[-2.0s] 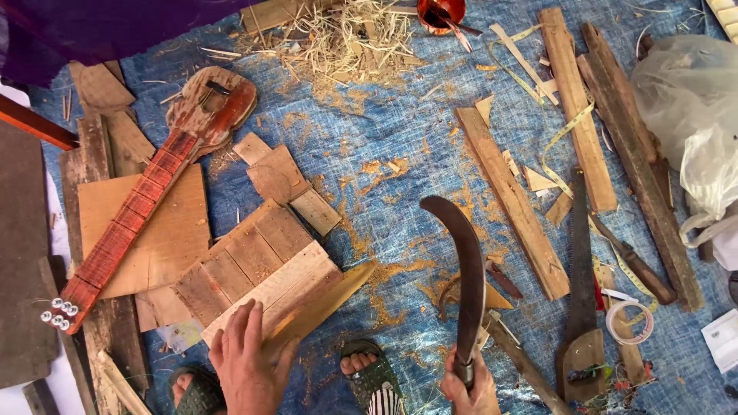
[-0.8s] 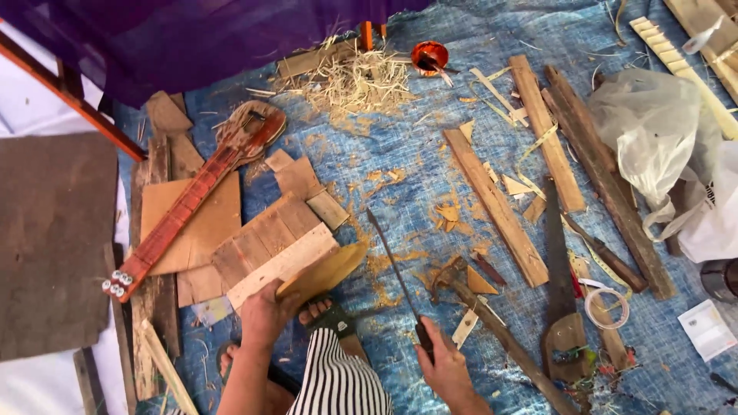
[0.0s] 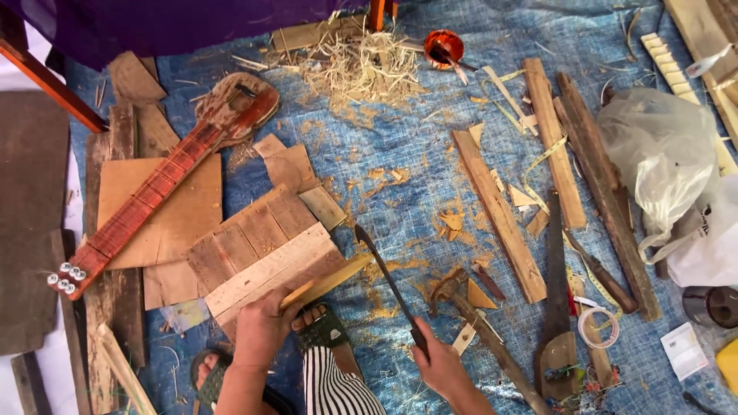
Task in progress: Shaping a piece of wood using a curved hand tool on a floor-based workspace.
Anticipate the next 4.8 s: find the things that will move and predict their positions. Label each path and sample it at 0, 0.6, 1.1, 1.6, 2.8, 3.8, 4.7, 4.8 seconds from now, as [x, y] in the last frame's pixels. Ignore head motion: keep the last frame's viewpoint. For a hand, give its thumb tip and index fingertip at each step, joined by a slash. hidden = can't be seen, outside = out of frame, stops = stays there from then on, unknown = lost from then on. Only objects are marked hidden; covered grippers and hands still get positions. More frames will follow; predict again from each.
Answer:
curved billhook knife: [395, 290] [404, 310] [456, 268] [418, 291] [421, 321] [397, 304] [412, 305] [444, 318]
left hand: [294, 306]/[288, 293] [296, 306]/[288, 296] [299, 308]/[297, 288] [301, 307]/[298, 289] [313, 308]/[299, 298] [306, 308]/[291, 305] stops
right hand: [415, 351]/[418, 318] [413, 352]/[410, 320] [438, 338]/[446, 324] [422, 344]/[432, 307] [424, 340]/[422, 321] [408, 351]/[410, 317] [427, 360]/[428, 344] [441, 365]/[446, 350]

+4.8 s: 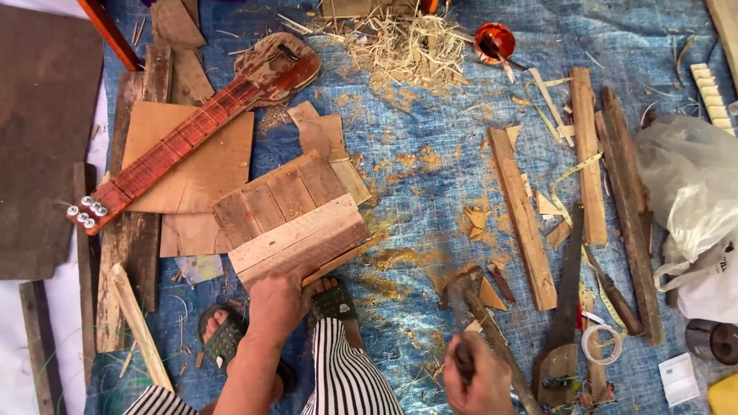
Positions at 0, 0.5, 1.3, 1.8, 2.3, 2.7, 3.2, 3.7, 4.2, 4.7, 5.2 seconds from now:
curved billhook knife: [457, 309] [462, 268] [400, 281] [511, 288] [407, 281] [405, 286] [405, 283] [450, 268] [411, 282] [412, 276] [402, 274]
left hand: [315, 282]/[309, 268] [308, 289]/[308, 271] [310, 290]/[312, 277] [309, 290]/[311, 274] [310, 294]/[312, 279] [306, 299]/[313, 278] [310, 297]/[311, 279] [307, 296]/[312, 273] [313, 293]/[318, 275] [319, 293]/[328, 274] [307, 296]/[309, 277]
right hand: [448, 354]/[455, 341] [459, 341]/[472, 314] [408, 330]/[415, 306] [461, 362]/[467, 349] [420, 332]/[425, 305] [415, 351]/[424, 309] [410, 345]/[415, 316] [428, 352]/[436, 340] [418, 336]/[416, 319] [424, 329]/[430, 307] [409, 318]/[415, 297]

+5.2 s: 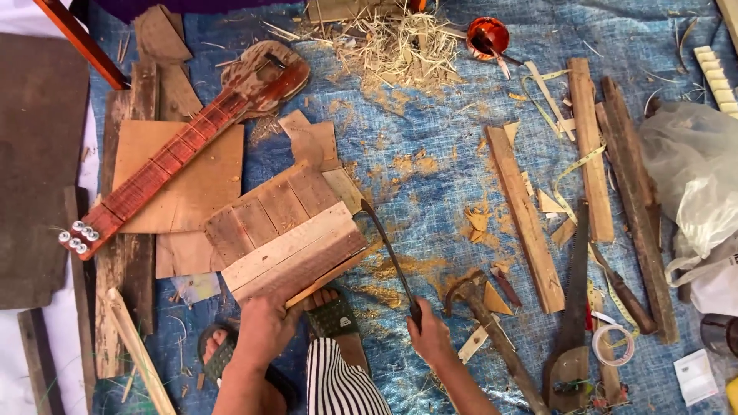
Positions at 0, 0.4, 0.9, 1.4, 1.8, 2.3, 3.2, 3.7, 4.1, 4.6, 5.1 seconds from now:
curved billhook knife: [400, 277] [402, 279] [405, 294] [521, 268] [410, 287] [399, 279] [397, 272] [404, 277] [402, 280] stops
thin yellowish wooden board: [333, 274] [333, 273] [330, 276] [326, 276] [333, 278] [336, 257] [318, 262] [310, 266] stops
left hand: [301, 307]/[302, 288] [299, 306]/[301, 291] [296, 310]/[300, 287] [297, 307]/[300, 288] [299, 314]/[308, 286] [322, 284]/[321, 234] [336, 243]/[322, 240] [338, 239]/[323, 232] [339, 241]/[328, 235] [337, 242]/[323, 242] [334, 246]/[318, 250]
right hand: [409, 321]/[415, 299] [415, 331]/[418, 306] [408, 335]/[401, 322] [451, 339]/[454, 335] [415, 341]/[413, 331] [406, 323]/[405, 316] [406, 323]/[412, 294] [415, 325]/[417, 306] [407, 326]/[408, 311] [409, 336]/[408, 309] [406, 329]/[408, 309]

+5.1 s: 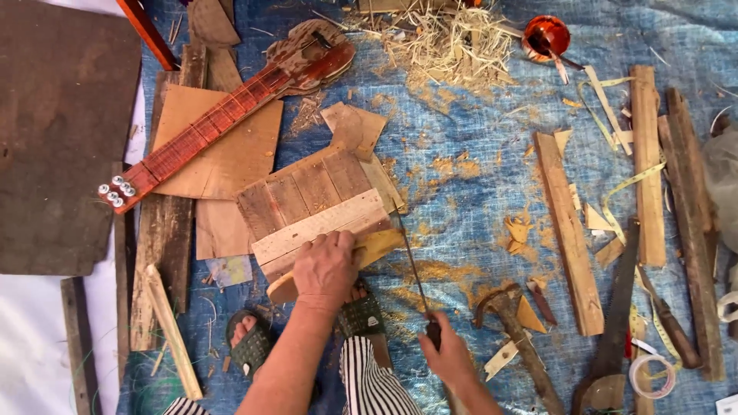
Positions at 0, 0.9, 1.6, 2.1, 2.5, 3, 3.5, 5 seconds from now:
curved billhook knife: [420, 288] [649, 237] [424, 290] [433, 295] [447, 267] [428, 288] [423, 291] [431, 291]
left hand: [359, 243]/[342, 245] [365, 244]/[362, 244] [365, 244]/[364, 239] [367, 242]/[365, 238] [370, 243]/[368, 236] [375, 242]/[372, 237] [369, 243]/[367, 238] [364, 246]/[360, 247]
right hand: [421, 336]/[424, 316] [487, 355]/[500, 325] [421, 338]/[419, 321] [435, 327]/[424, 317] [431, 315]/[431, 304] [425, 333]/[421, 329] [420, 334]/[416, 324] [442, 367]/[456, 336]

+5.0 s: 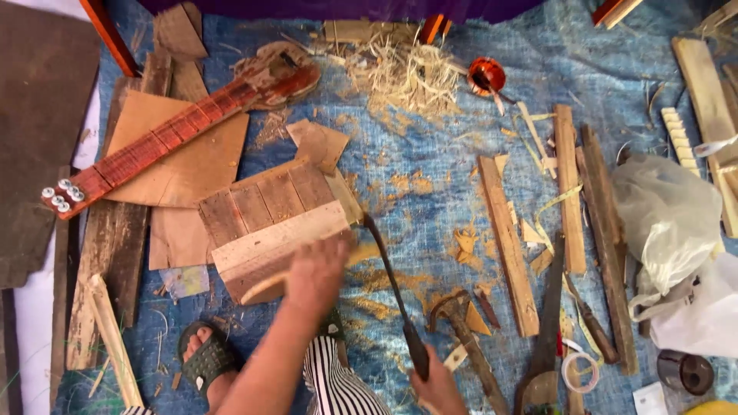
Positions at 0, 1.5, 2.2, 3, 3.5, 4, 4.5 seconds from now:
curved billhook knife: [398, 297] [399, 312] [397, 315] [442, 283] [417, 296] [412, 298] [413, 308]
thin yellowish wooden board: [311, 273] [303, 274] [330, 280] [328, 268] [329, 279] stops
left hand: [336, 252]/[333, 253] [327, 253]/[320, 250] [302, 292]/[301, 273] [340, 269]/[336, 261] [334, 280]/[340, 276] stops
right hand: [411, 369]/[422, 339] [402, 389]/[404, 364] [407, 401]/[411, 372] [433, 385]/[449, 354] [434, 384]/[449, 353] [427, 396]/[428, 364] [424, 401]/[419, 378]

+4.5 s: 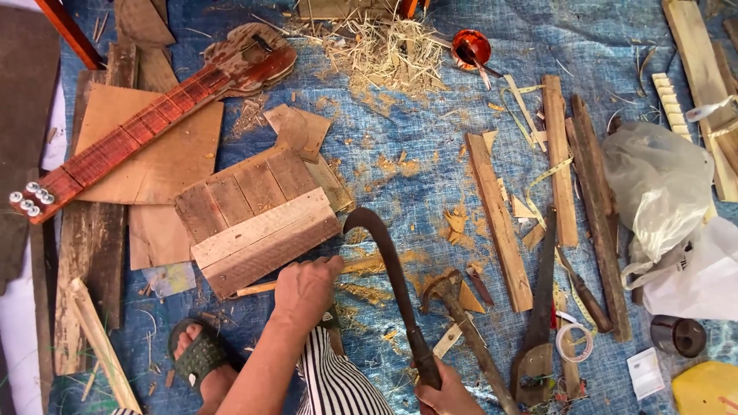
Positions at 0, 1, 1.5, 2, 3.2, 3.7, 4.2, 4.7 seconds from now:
curved billhook knife: [402, 297] [405, 299] [439, 336] [462, 266] [414, 288] [408, 290] [410, 287] [415, 292]
thin yellowish wooden board: [311, 278] [314, 278] [310, 275] [310, 279] [314, 274] [318, 268] [320, 268] [325, 268]
left hand: [322, 275]/[329, 270] [323, 273]/[328, 270] [326, 268]/[330, 265] [324, 271]/[329, 265] [325, 269]/[330, 264] stops
right hand: [418, 389]/[412, 366] [429, 380]/[432, 350] [432, 370]/[443, 345] [439, 373]/[453, 346] [422, 370]/[421, 350] [430, 372]/[430, 347] [427, 368]/[425, 344] [434, 366]/[437, 345]

